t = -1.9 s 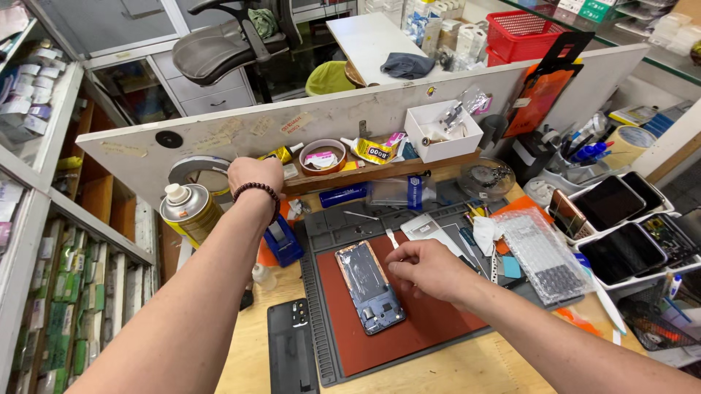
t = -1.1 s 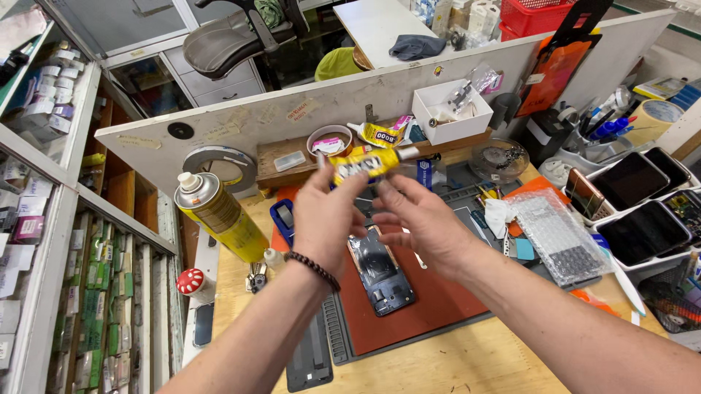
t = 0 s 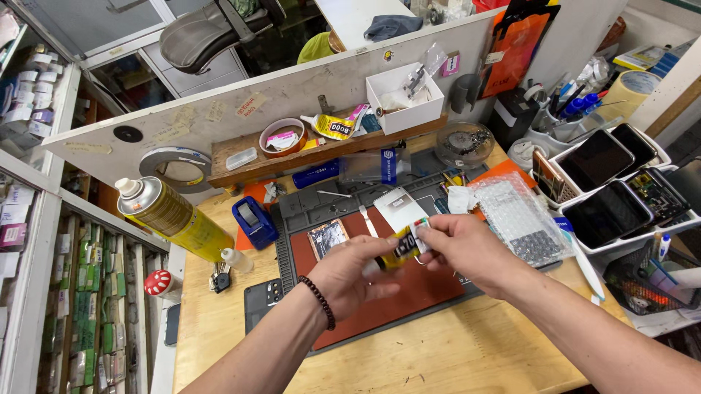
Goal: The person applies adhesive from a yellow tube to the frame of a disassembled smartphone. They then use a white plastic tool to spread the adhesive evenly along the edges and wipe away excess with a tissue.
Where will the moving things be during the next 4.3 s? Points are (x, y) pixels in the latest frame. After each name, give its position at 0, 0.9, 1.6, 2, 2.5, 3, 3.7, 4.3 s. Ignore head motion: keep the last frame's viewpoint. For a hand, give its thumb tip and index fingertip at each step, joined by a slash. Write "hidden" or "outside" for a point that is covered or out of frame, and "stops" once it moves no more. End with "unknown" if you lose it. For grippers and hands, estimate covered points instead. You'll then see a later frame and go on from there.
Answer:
yellow T-7000 adhesive tube: (403, 244) (437, 258) (414, 257) (379, 274) (337, 278) (330, 283) (350, 274) (337, 281)
white adhesive tube cap: hidden (419, 304) (411, 308) (366, 327) (321, 325) (306, 326) (308, 330) (309, 335)
left hand: (387, 243)/(387, 249) (441, 223)/(447, 237) (403, 218)/(414, 232) (370, 228)/(377, 244) (343, 245)/(351, 255) (336, 268)/(343, 283) (350, 266)/(357, 279) (334, 250)/(343, 263)
right hand: (418, 231)/(414, 245) (442, 216)/(444, 223) (421, 216)/(416, 223) (382, 226)/(381, 233) (349, 243)/(347, 244) (337, 259)/(341, 258) (356, 251)/(353, 257) (339, 245)/(336, 252)

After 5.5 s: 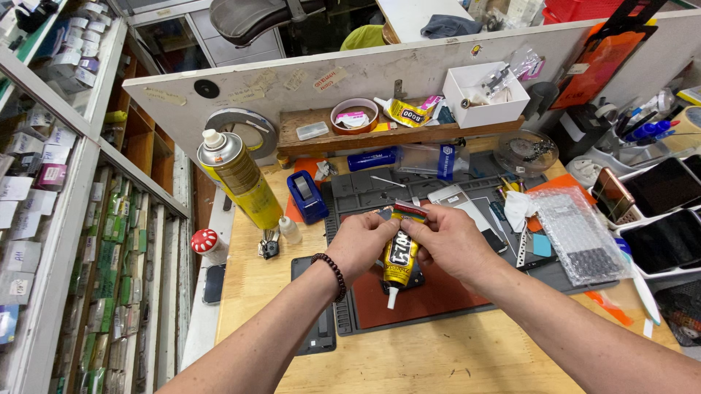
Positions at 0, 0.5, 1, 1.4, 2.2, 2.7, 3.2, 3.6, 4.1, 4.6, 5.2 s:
yellow T-7000 adhesive tube: (402, 248) (412, 246) (425, 244) (424, 242) (410, 250) (406, 252) (394, 265) (400, 259) (424, 250) (427, 240) (400, 236)
white adhesive tube cap: (392, 298) (402, 296) (416, 293) (412, 289) (390, 287) (388, 278) (381, 286) hidden hidden hidden hidden
left hand: (395, 224)/(394, 240) (408, 228)/(407, 240) (422, 230)/(425, 238) (424, 228)/(433, 246) (411, 222)/(419, 226) (408, 230)/(408, 222) (396, 239)/(393, 240) (405, 255)/(394, 234) (409, 250)/(409, 241) (398, 233)/(399, 243) (371, 227)/(372, 251)
right hand: (404, 224)/(398, 225) (415, 221)/(407, 222) (427, 217)/(417, 216) (427, 216)/(421, 221) (418, 221)/(419, 227) (418, 230)/(411, 229) (407, 253)/(403, 250) (414, 259)/(409, 248) (431, 249)/(425, 244) (432, 238)/(418, 233) (399, 246)/(391, 233)

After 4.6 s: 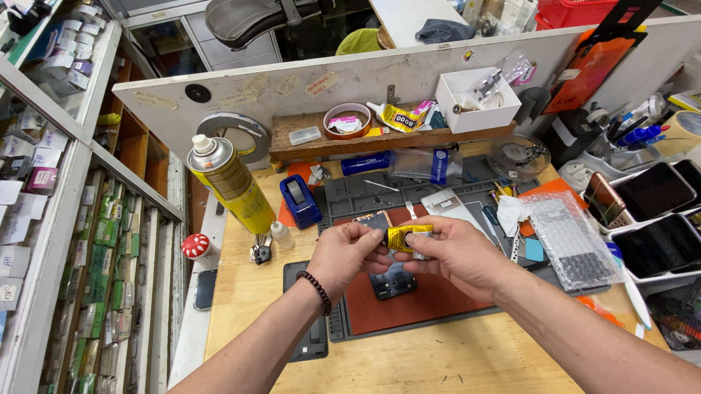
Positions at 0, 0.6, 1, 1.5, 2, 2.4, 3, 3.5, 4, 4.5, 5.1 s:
yellow T-7000 adhesive tube: (409, 238) (382, 234) (366, 238) (344, 221) (368, 220) (373, 204) (376, 212) (383, 224) (409, 229) (433, 250) (429, 245)
white adhesive tube cap: hidden hidden (335, 227) (343, 217) (352, 207) (356, 206) (363, 205) (368, 203) (406, 211) (445, 231) hidden
left hand: (379, 230)/(382, 240) (354, 225)/(355, 248) (337, 226)/(343, 224) (335, 202)/(336, 214) (343, 201)/(356, 199) (347, 185)/(354, 188) (351, 189)/(362, 203) (390, 219)/(395, 220) (403, 232)/(409, 231) (436, 251)/(436, 255) (436, 243)/(429, 248)
right hand: (412, 235)/(400, 231) (380, 242)/(373, 230) (370, 227)/(360, 233) (344, 231)/(337, 214) (376, 215)/(371, 216) (365, 204)/(365, 206) (382, 208)/(378, 210) (400, 222)/(392, 227) (417, 235)/(410, 249) (450, 220)/(448, 234) (445, 217)/(443, 228)

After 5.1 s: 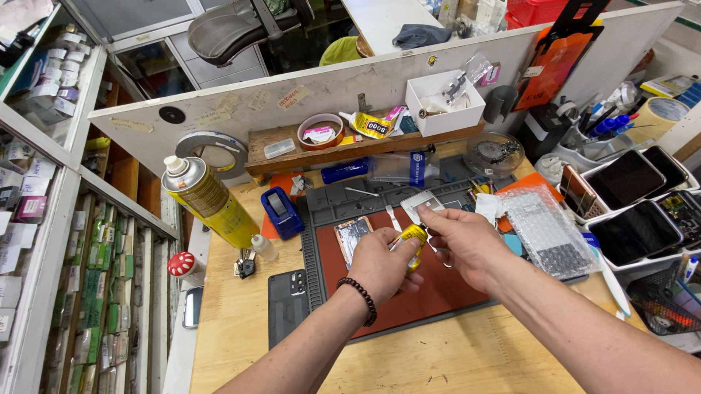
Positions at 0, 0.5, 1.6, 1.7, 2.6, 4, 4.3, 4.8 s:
yellow T-7000 adhesive tube: (411, 242) (401, 229) (485, 218) (494, 218) (505, 227) (384, 218) (374, 216) (371, 223)
left hand: (417, 240)/(412, 245) (409, 229)/(406, 223) (502, 209)/(486, 213) (513, 202)/(510, 220) (516, 210)/(514, 221) (388, 201)/(378, 208) (368, 200)/(364, 201) (306, 245)/(312, 241)
right hand: (425, 213)/(424, 224) (419, 205)/(417, 209) (496, 192)/(486, 191) (508, 192)/(495, 190) (511, 194)/(499, 204) (404, 213)/(399, 223) (381, 218)/(375, 223) (372, 222)/(370, 220)

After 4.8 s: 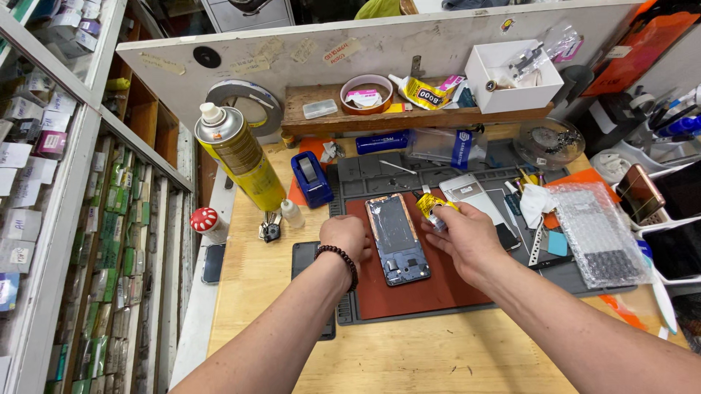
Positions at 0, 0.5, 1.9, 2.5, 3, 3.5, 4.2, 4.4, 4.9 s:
yellow T-7000 adhesive tube: (435, 210) (426, 213) (416, 194) (407, 193) (404, 195) stops
disassembled smartphone frame: (396, 238) (391, 239) (381, 247) stops
left hand: (356, 225)/(360, 221) (368, 221)/(368, 228) (372, 230)/(369, 235) (369, 232)/(367, 236) stops
right hand: (438, 209)/(433, 206) (426, 211)/(424, 211) (410, 194)/(412, 194) (400, 195)/(402, 195) (396, 197)/(399, 198) stops

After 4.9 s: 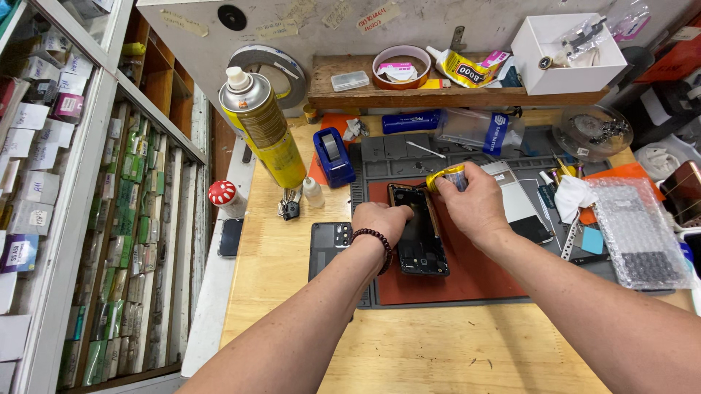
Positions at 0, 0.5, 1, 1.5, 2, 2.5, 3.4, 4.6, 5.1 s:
yellow T-7000 adhesive tube: (446, 177) (445, 177) (445, 178) (446, 179) (448, 181) (447, 180) (450, 181) (446, 187) (451, 193)
right hand: (439, 181)/(446, 183) (437, 180)/(441, 182) (437, 182)/(443, 185) (439, 182)/(447, 187) (440, 184)/(443, 185) (439, 184)/(444, 186) (444, 183)/(454, 189) (440, 190)/(450, 199) (445, 193)/(459, 202)

